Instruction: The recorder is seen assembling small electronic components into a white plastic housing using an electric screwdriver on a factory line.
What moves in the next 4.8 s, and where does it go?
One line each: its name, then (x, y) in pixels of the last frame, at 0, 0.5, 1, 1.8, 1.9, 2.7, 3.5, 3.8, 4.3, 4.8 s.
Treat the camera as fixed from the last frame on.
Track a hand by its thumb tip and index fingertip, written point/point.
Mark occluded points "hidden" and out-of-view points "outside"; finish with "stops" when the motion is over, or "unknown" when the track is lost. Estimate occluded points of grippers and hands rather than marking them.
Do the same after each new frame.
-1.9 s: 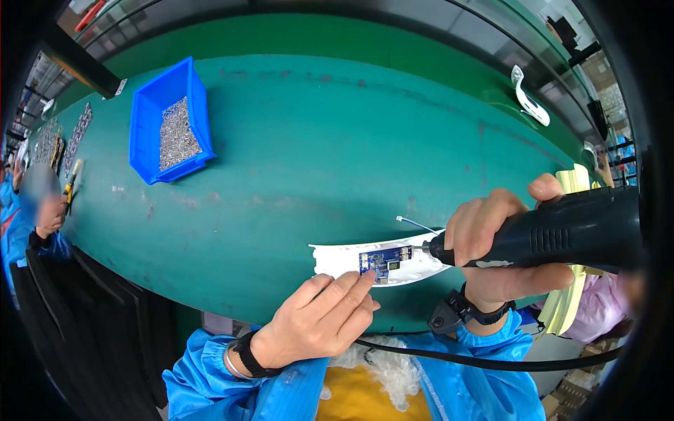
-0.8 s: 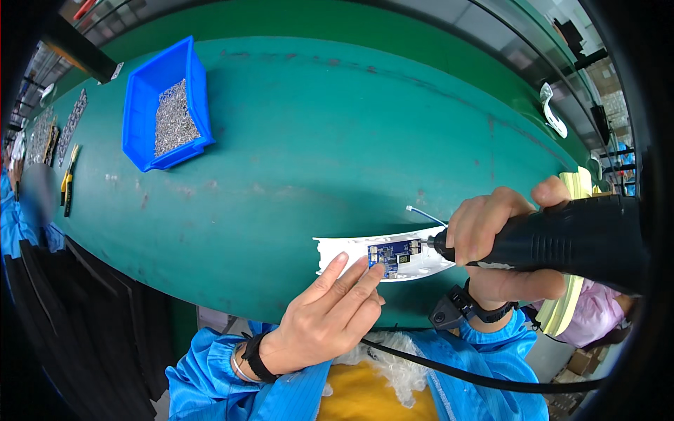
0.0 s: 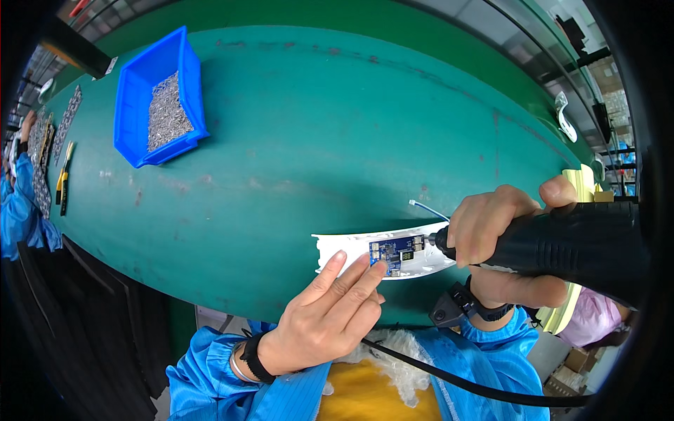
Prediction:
black electric screwdriver: (553, 242) (565, 329) (541, 346) (518, 298) (517, 297) (488, 292) (485, 270) (619, 284) (603, 251) (593, 240)
white plastic housing with circuit board: (390, 253) (397, 251) (397, 251) (390, 245) (389, 245) (390, 242) (367, 239) (387, 264) (383, 248) (448, 257)
left hand: (373, 298)/(363, 304) (392, 303)/(392, 297) (382, 302)/(381, 289) (360, 278)/(356, 220) (359, 278)/(356, 220) (358, 277)/(353, 213) (341, 271)/(336, 215) (330, 287)/(337, 265) (315, 276)/(303, 259) (348, 295)/(325, 253)
right hand: (559, 321)/(543, 167) (577, 388)/(621, 279) outside/(577, 318) (531, 396)/(543, 187) (530, 396)/(541, 187) (473, 415)/(502, 225) (509, 393)/(504, 118) unknown

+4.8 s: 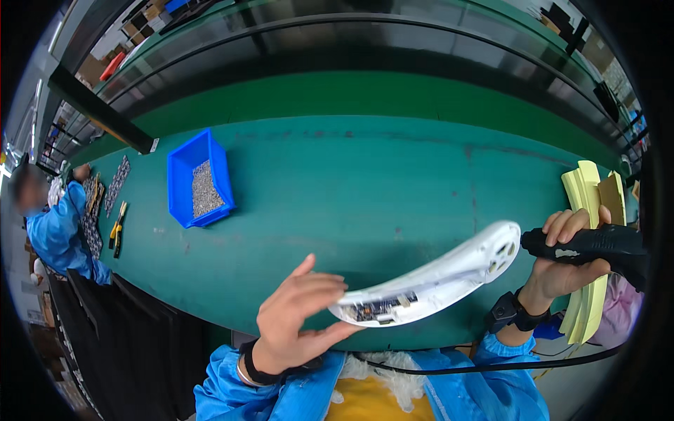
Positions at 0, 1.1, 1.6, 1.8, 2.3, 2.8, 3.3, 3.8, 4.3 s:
black electric screwdriver: (584, 245) (580, 241) (582, 239) (583, 237) (591, 231) (581, 226) (553, 214) (522, 210) (518, 277)
white plastic housing with circuit board: (432, 286) (434, 301) (433, 310) (429, 297) (365, 50) (371, 59) stops
left hand: (362, 320)/(340, 288) (327, 349)/(335, 289) (337, 354)/(332, 293) (338, 339)/(327, 282) (335, 62)/(307, 58) (211, 175)/(205, 170) (233, 171)/(232, 173) (229, 167)/(222, 169) (420, 295)/(407, 294)
right hand: (609, 275)/(601, 195) (606, 270)/(596, 194) (603, 268)/(591, 192) (603, 267)/(589, 191) (590, 257)/(572, 195) (578, 249)/(558, 192) (559, 219)/(542, 179) (509, 213)/(502, 167) (562, 303)/(515, 213)

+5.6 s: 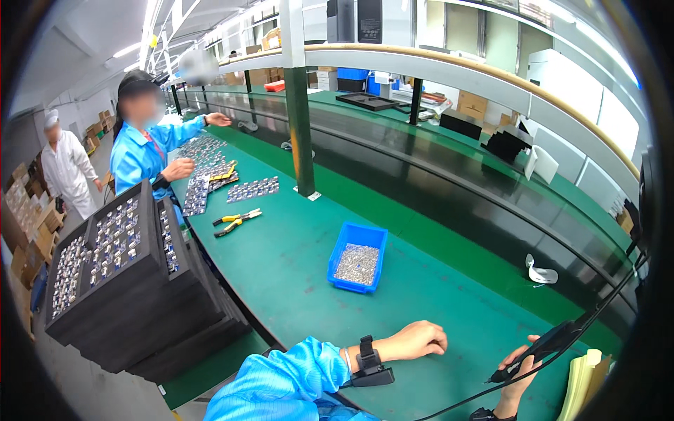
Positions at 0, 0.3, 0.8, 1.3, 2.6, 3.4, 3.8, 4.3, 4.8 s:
black electric screwdriver: (539, 350) (538, 357) (537, 357) (535, 357) (535, 357) (535, 356) (535, 357) (534, 361) (530, 373)
white plastic housing with circuit board: (293, 147) (293, 147) (293, 147) (293, 147) (293, 147) (293, 147) (293, 147) (293, 147) (380, 183)
left hand: (442, 351)/(441, 349) (440, 348)/(436, 346) (435, 348)/(435, 347) (433, 350)/(434, 348) (430, 348)/(438, 341) (431, 353)/(430, 349) (435, 333)/(437, 327) (347, 177)/(347, 173) (358, 179)/(357, 178)
right hand: (533, 355)/(533, 337) (533, 360)/(539, 338) (526, 366)/(533, 342) (523, 365)/(529, 342) (520, 366)/(525, 344) (520, 366)/(525, 344) (520, 366)/(524, 345) (518, 370)/(523, 348) (513, 381)/(522, 355)

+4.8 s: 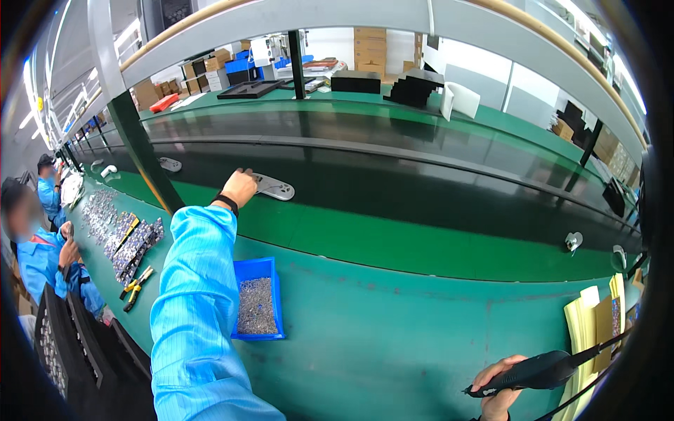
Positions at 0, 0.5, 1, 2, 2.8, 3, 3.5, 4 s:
black electric screwdriver: (527, 375) (524, 363) hidden (511, 403) (487, 404) (486, 406) (486, 406) (480, 405)
white plastic housing with circuit board: (268, 186) (300, 182) (427, 401) (408, 415) (401, 413) stops
left hand: (246, 188)/(245, 187) (277, 190)/(275, 190) (401, 418)/(402, 411) outside stops

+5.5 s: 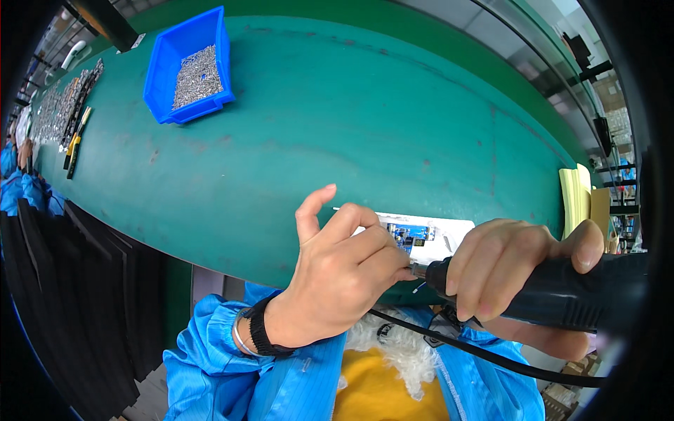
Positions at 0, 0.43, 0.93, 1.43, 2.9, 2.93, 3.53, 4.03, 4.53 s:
black electric screwdriver: (548, 292) (537, 255) (517, 242) (505, 244) (593, 207) (591, 206) (595, 206) (599, 210) (595, 190)
white plastic housing with circuit board: (409, 236) (403, 235) (398, 233) (390, 231) (530, 43) stops
white plastic housing with circuit board: hidden hidden hidden hidden outside outside (354, 17) (389, 189) (378, 182)
left hand: (395, 272)/(398, 266) (381, 264)/(387, 204) (375, 258)/(380, 209) (371, 254)/(377, 206) outside outside (364, 21)/(361, 20) (356, 175)/(375, 158) (207, 86)/(201, 82)
right hand: (579, 349)/(598, 202) (564, 327)/(556, 150) (552, 320)/(531, 148) (512, 339)/(500, 183) (594, 234)/(569, 168) (594, 235)/(570, 168) (596, 230)/(572, 164) (602, 236)/(585, 150) (591, 210)/(575, 135)

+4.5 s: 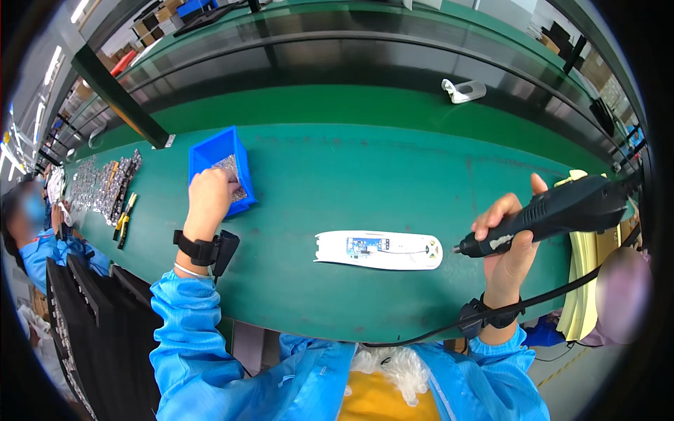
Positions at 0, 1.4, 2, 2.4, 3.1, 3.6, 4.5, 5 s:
black electric screwdriver: (546, 216) (490, 279) (486, 220) (463, 200) (450, 191) (438, 202) (439, 204) (436, 266)
white plastic housing with circuit board: (378, 249) (378, 249) (378, 249) (378, 249) (369, 254) (366, 255) (363, 251) (360, 247)
left hand: (236, 188)/(231, 184) (389, 304)/(391, 297) (222, 178)/(222, 164) (224, 183)/(223, 179) (351, 290)/(346, 290) (351, 295)/(348, 296) (351, 291)/(346, 288) (367, 292)/(366, 284)
right hand: (530, 241)/(528, 170) (525, 324)/(491, 219) (537, 263)/(489, 153) (497, 231)/(444, 153) (476, 221)/(429, 147) (464, 249)/(423, 162) (436, 237)/(416, 156) (472, 320)/(448, 207)

